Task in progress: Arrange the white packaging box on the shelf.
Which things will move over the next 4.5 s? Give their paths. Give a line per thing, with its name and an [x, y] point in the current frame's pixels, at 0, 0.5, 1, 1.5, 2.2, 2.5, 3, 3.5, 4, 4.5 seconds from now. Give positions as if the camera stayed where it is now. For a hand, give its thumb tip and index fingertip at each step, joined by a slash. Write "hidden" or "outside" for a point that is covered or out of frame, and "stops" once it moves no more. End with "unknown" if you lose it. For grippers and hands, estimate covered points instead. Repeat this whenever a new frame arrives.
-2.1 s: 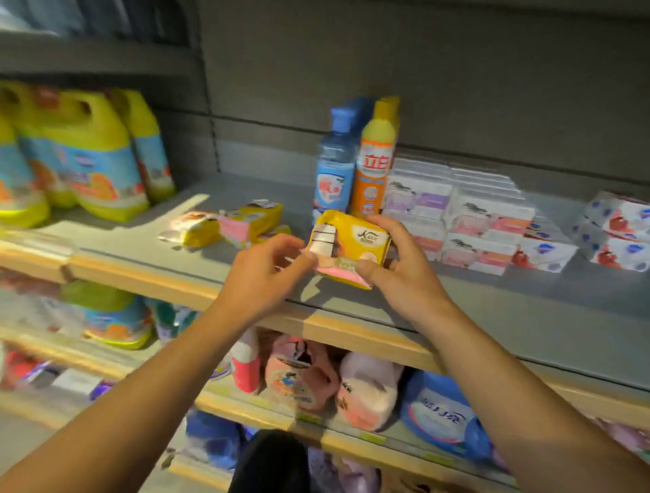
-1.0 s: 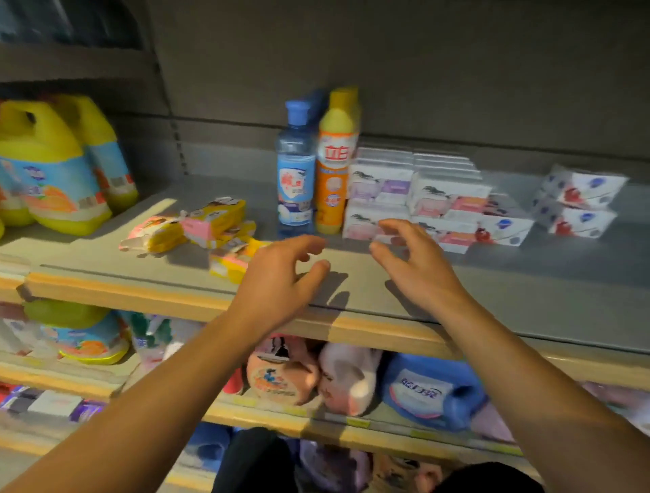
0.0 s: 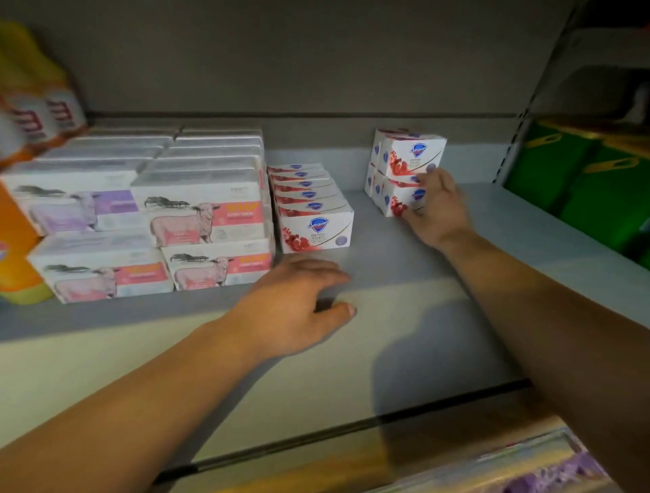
white pomegranate soap box: [408, 199] [404, 240] [335, 265] [335, 266] [320, 247] [313, 248] [309, 250] [310, 242] stops
white pomegranate soap box: [413, 155] [413, 155] [413, 155] [413, 155] [413, 155] [413, 155] [413, 155] [405, 154] [406, 161] [350, 296]
left hand: [355, 303]/[352, 267] [348, 280]/[341, 239] [310, 235]/[321, 244] [315, 241]/[314, 231] [323, 326]/[322, 300] [328, 334]/[325, 311] [330, 331]/[329, 306] [332, 306]/[315, 306] [328, 302]/[325, 288] [330, 281]/[332, 264]
right hand: [403, 209]/[420, 175] [410, 225]/[413, 211] [360, 286]/[361, 217] [369, 263]/[366, 229] [350, 251]/[340, 215] [346, 250]/[338, 215] [338, 251]/[329, 215] [405, 170]/[420, 126] [414, 168]/[418, 137] [336, 290]/[333, 255]

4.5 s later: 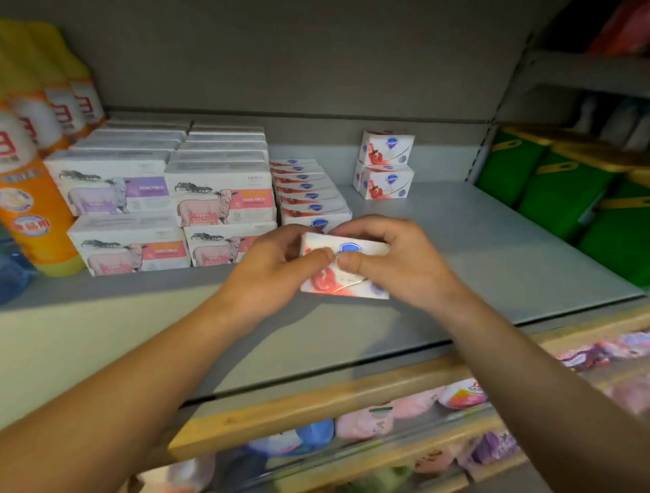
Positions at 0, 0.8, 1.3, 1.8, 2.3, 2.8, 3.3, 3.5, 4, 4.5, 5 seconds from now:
white pomegranate soap box: [345, 266] [340, 256] [367, 227] [307, 171] [303, 148] stops
white pomegranate soap box: [388, 184] [388, 184] [388, 184] [388, 184] [388, 184] [378, 179] [394, 211] [358, 260] [351, 244] [339, 243] [306, 179]
left hand: [330, 253]/[330, 242] [300, 215]/[321, 253] [335, 264]/[324, 227] [344, 317]/[340, 280] [344, 287]/[338, 268] [329, 268]/[327, 256] [331, 244]/[326, 223] [330, 249]/[335, 236] [293, 212]/[324, 257] [318, 245]/[308, 207] [337, 307]/[336, 278]
right hand: [335, 261]/[333, 233] [365, 253]/[356, 237] [385, 232]/[386, 195] [321, 164]/[315, 142] [382, 172]/[388, 152] [390, 193]/[395, 161] [386, 220]/[388, 183] [341, 252]/[345, 223] [375, 226]/[354, 245] [356, 239]/[350, 205] [325, 179]/[322, 158]

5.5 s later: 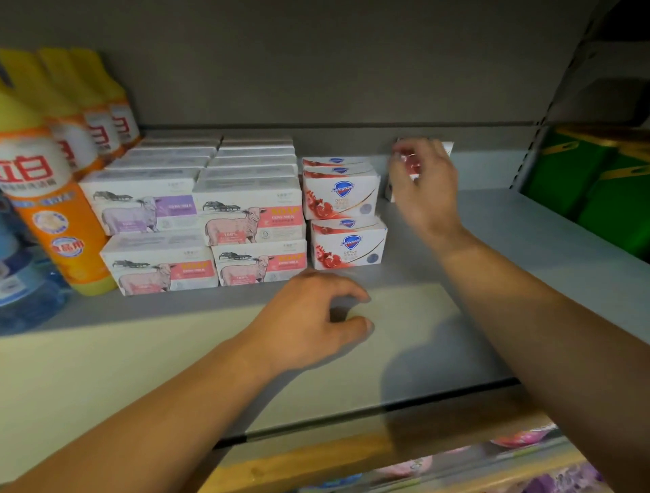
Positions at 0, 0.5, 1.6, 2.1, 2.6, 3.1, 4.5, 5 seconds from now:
white pomegranate soap box: [421, 158] [413, 157] [374, 271] [379, 266] [356, 199] [349, 205] stops
white pomegranate soap box: [393, 190] [393, 190] [393, 190] [393, 190] [393, 190] [393, 190] [367, 277] [388, 264]
left hand: [373, 321]/[372, 295] [357, 281]/[359, 273] [323, 233]/[343, 258] [339, 245]/[340, 237] [368, 314]/[365, 292] [366, 310]/[366, 294] [328, 243]/[339, 260] [342, 260]/[336, 234]
right hand: [395, 159]/[394, 150] [415, 170]/[422, 136] [385, 281]/[392, 245] [401, 260]/[399, 229] [377, 204]/[371, 169] [405, 170]/[406, 152] [385, 305]/[389, 244] [400, 276]/[398, 237]

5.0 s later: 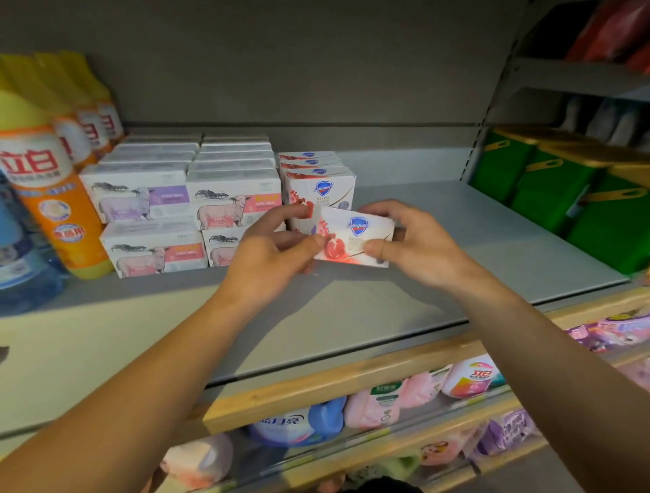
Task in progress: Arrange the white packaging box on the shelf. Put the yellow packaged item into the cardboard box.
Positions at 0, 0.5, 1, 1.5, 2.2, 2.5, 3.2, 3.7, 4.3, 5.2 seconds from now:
yellow and pink soap pack: hidden hidden hidden outside outside outside [167, 486] [460, 485] outside outside
white pomegranate soap box: [352, 237] [322, 195] [321, 195] [321, 195] [321, 195] [321, 195] [321, 195] hidden hidden hidden
left hand: [316, 236]/[311, 215] [318, 296]/[311, 276] [318, 297]/[312, 279] [288, 291]/[290, 271] outside outside outside outside outside outside
right hand: [363, 248]/[360, 216] [336, 202]/[335, 171] [334, 200]/[335, 166] [322, 209]/[340, 167] outside outside outside outside outside outside

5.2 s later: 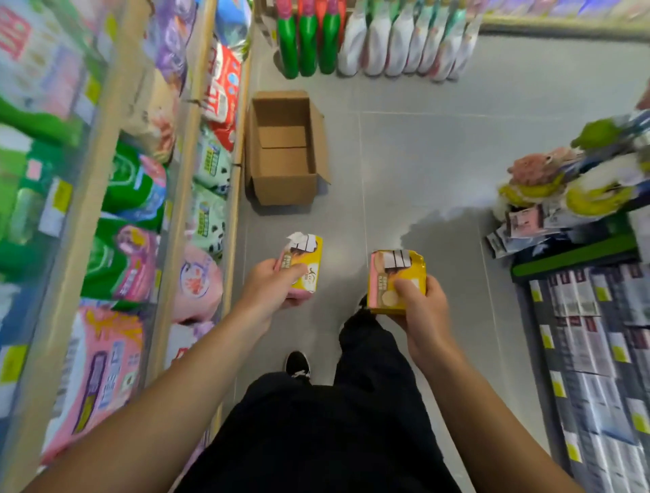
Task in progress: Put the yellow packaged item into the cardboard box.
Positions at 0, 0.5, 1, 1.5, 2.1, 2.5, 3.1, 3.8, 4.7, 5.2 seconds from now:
yellow and pink soap pack: [396, 281] [379, 89] [317, 59] [288, 144] [287, 155] stops
yellow and pink soap pack: [301, 264] [307, 119] [283, 101] [286, 164] stops
left hand: [303, 268]/[303, 270] [310, 118]/[308, 120] [288, 99]/[284, 104] [289, 163]/[286, 169] [285, 145]/[287, 146] [307, 110]/[304, 113] [451, 186]/[441, 195] [486, 480]/[474, 481] outside unknown
right hand: [397, 282]/[400, 275] [379, 89]/[380, 89] [314, 60]/[316, 57] [288, 143]/[287, 141] [287, 133]/[289, 131] [318, 76]/[316, 77] [418, 150]/[401, 162] [420, 420]/[400, 416] outside unknown

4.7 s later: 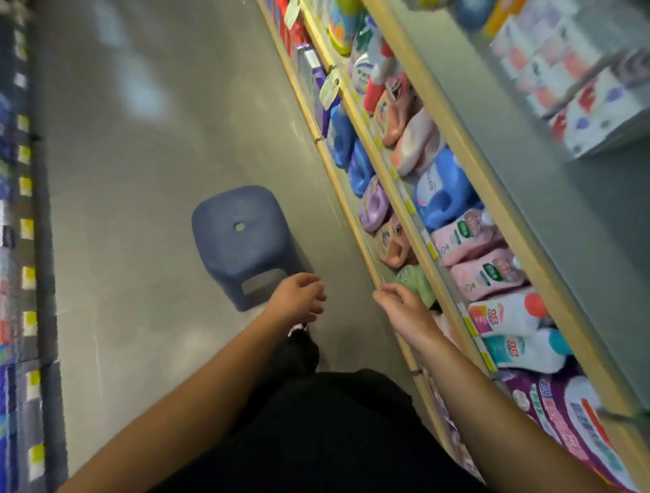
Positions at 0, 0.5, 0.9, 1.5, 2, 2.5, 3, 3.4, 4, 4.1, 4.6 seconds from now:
torn yellow soap pack: hidden outside outside outside [343, 4] [349, 21] [345, 78] [425, 264] outside outside outside
torn yellow and pink soap pack: hidden outside outside outside outside [406, 5] [407, 99] [447, 352] outside outside outside
left hand: [320, 284]/[321, 280] [340, 50]/[345, 54] outside outside outside outside [347, 56]/[351, 55] [437, 257]/[439, 249] outside outside outside
right hand: [374, 290]/[377, 285] [395, 56]/[402, 57] outside outside outside [399, 1]/[414, 3] [409, 89]/[416, 95] [457, 345]/[459, 352] outside outside outside

